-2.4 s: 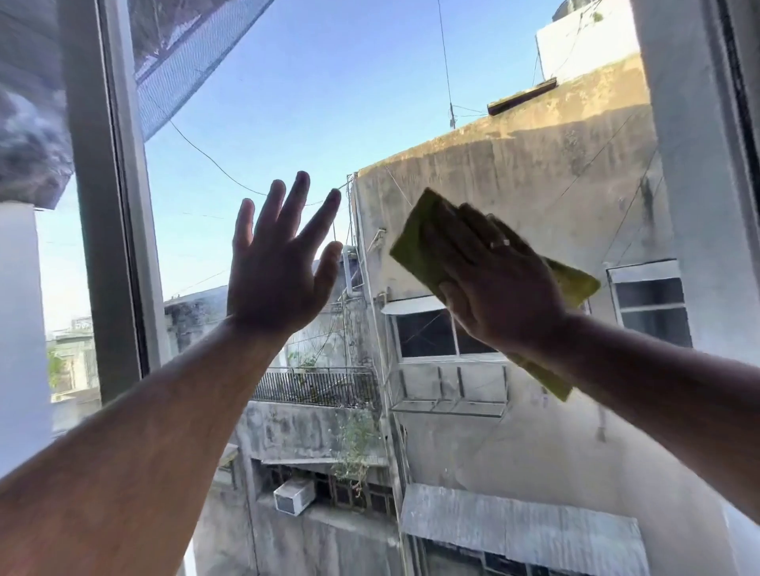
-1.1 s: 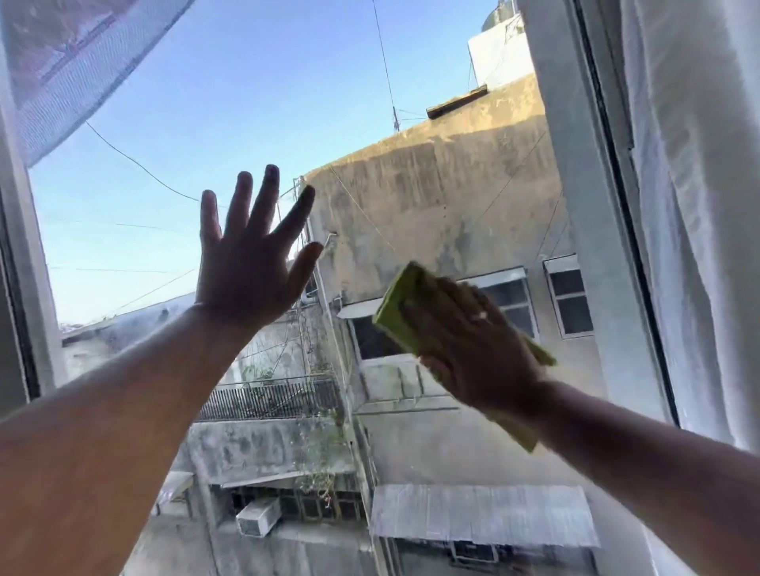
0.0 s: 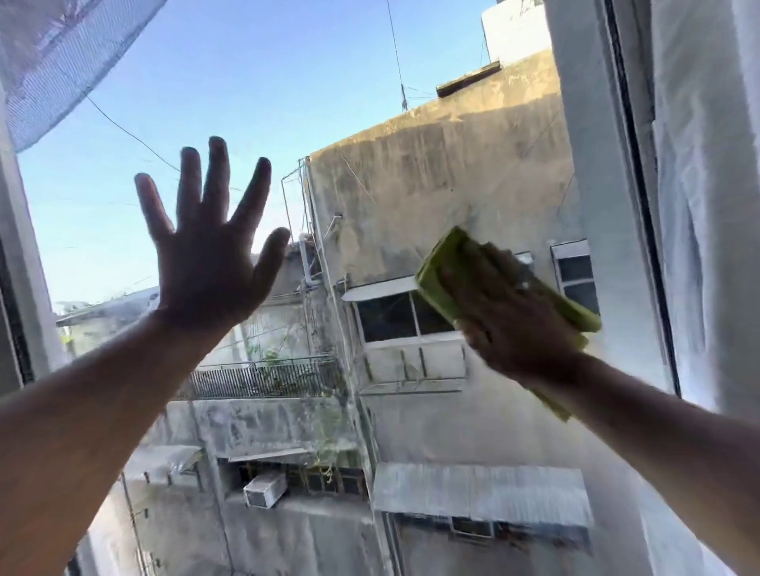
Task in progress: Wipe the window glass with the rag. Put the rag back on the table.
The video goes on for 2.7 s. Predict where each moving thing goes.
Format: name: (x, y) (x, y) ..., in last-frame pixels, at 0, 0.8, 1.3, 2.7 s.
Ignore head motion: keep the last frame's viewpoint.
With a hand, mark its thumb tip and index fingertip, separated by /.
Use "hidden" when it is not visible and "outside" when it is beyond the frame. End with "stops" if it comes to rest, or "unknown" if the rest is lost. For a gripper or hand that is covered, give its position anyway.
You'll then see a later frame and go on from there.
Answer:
green rag: (501, 311) (407, 211) (356, 232) (305, 557)
left hand: (277, 229)/(256, 168) (194, 241)/(166, 179) (180, 238)/(165, 181) (269, 542)/(264, 538)
right hand: (459, 305)/(449, 257) (358, 193)/(359, 129) (303, 218)/(289, 157) (350, 566)/(375, 524)

